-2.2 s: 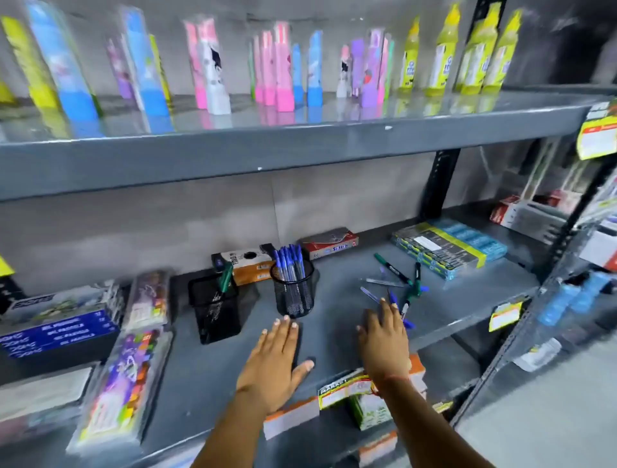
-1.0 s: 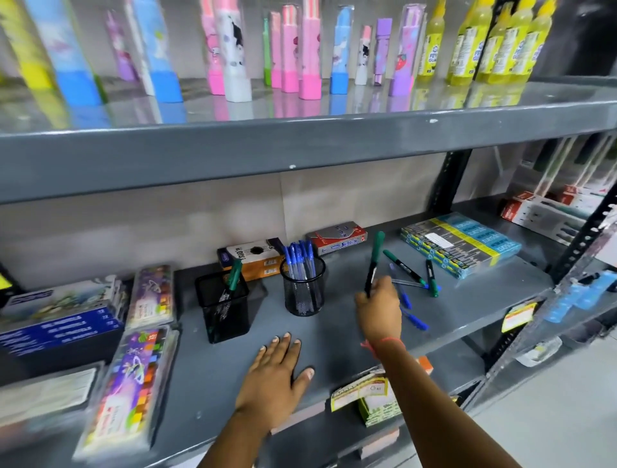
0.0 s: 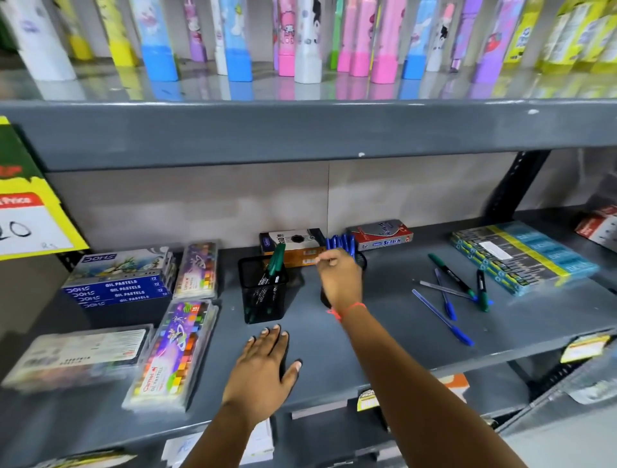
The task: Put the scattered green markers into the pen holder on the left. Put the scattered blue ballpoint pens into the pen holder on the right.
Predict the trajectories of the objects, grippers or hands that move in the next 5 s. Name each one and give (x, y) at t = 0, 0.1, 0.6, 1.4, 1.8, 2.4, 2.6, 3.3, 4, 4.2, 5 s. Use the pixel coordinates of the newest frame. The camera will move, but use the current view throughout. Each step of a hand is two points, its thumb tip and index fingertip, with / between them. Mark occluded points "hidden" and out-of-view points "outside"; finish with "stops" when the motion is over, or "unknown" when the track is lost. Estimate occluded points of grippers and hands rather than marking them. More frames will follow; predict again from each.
blue ballpoint pen: (443, 317) (443, 317) (390, 309) (395, 282) (361, 240) hidden hidden hidden hidden hidden hidden
blue ballpoint pen: (445, 294) (445, 294) (445, 294) (445, 294) (445, 294) (444, 284) (418, 288) (361, 253) hidden hidden hidden
blue ballpoint pen: (450, 290) (450, 290) (450, 290) (450, 290) (450, 290) (450, 290) (450, 290) (450, 290) (440, 301) (417, 316) (403, 275)
left hand: (298, 356)/(284, 322) (300, 355)/(285, 321) (312, 349)/(298, 319) stops
right hand: (320, 260)/(313, 260) (364, 262)/(357, 266) (402, 313)/(401, 309) (398, 302)/(396, 298) (363, 247)/(356, 262) (442, 312)/(440, 306) (429, 316)/(426, 306) (378, 223)/(373, 210) (404, 312)/(397, 302) (373, 324)/(369, 316) (405, 281)/(399, 281)

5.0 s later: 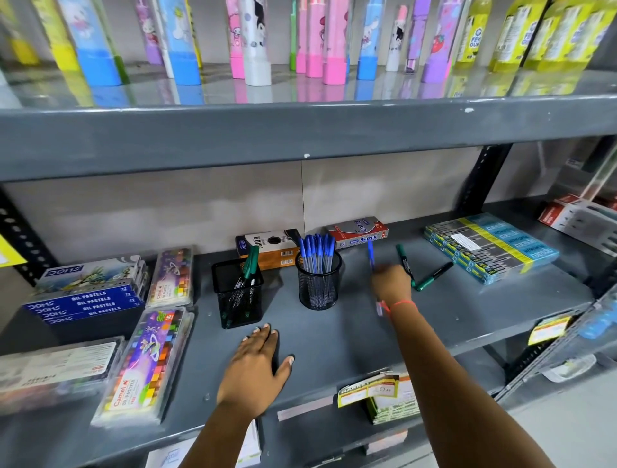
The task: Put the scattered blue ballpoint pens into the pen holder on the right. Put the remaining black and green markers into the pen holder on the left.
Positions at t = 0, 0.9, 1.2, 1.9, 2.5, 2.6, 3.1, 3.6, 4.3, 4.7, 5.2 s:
green-capped black marker: (405, 263) (405, 263) (401, 262) (360, 291) (355, 313) (355, 313) (355, 313) (354, 297) (270, 243) (233, 273) hidden
black marker with green end: (434, 276) (434, 276) (428, 271) (390, 287) (299, 228) (267, 237) (223, 284) (223, 284) (223, 284) (223, 284) hidden
left hand: (291, 350)/(274, 320) (290, 350)/(275, 320) (290, 350)/(275, 321) (290, 349)/(273, 320) (258, 354)/(240, 325) (258, 354)/(240, 325) (258, 354)/(239, 324) (259, 354)/(241, 325) (259, 354)/(240, 325) (259, 355)/(240, 325) (243, 357)/(218, 326)
right hand: (379, 277)/(373, 277) (393, 293)/(403, 280) (392, 295)/(402, 292) (388, 310)/(376, 294) (324, 200)/(329, 196) (286, 203)/(293, 201) (336, 261)/(330, 266) (373, 306)/(379, 312) (261, 263)/(259, 263) (246, 271)/(250, 273) (208, 261)/(259, 213)

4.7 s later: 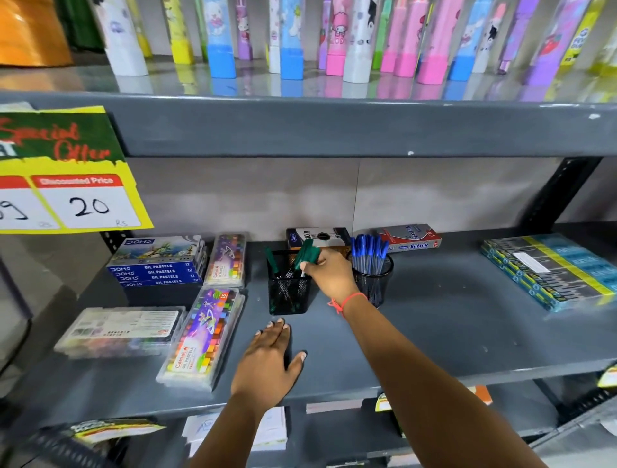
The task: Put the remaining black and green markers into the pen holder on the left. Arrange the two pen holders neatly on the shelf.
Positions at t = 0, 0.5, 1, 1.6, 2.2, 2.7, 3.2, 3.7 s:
round black mesh pen holder: (371, 280) (371, 280) (371, 280) (371, 280) (371, 280) (371, 280) (368, 277) (380, 291)
left hand: (304, 345)/(287, 314) (288, 345)/(267, 312) (289, 346)/(267, 311) (288, 347)/(268, 311) (289, 347)/(267, 312) (290, 347)/(267, 312) (325, 290)/(262, 280) (323, 305)/(276, 297)
right hand: (299, 263)/(303, 265) (267, 249)/(317, 208) (283, 247)/(290, 234) (295, 238)/(281, 233) (301, 237)/(289, 229) (325, 260)/(341, 248) (342, 288)/(399, 272) (355, 307)/(394, 278)

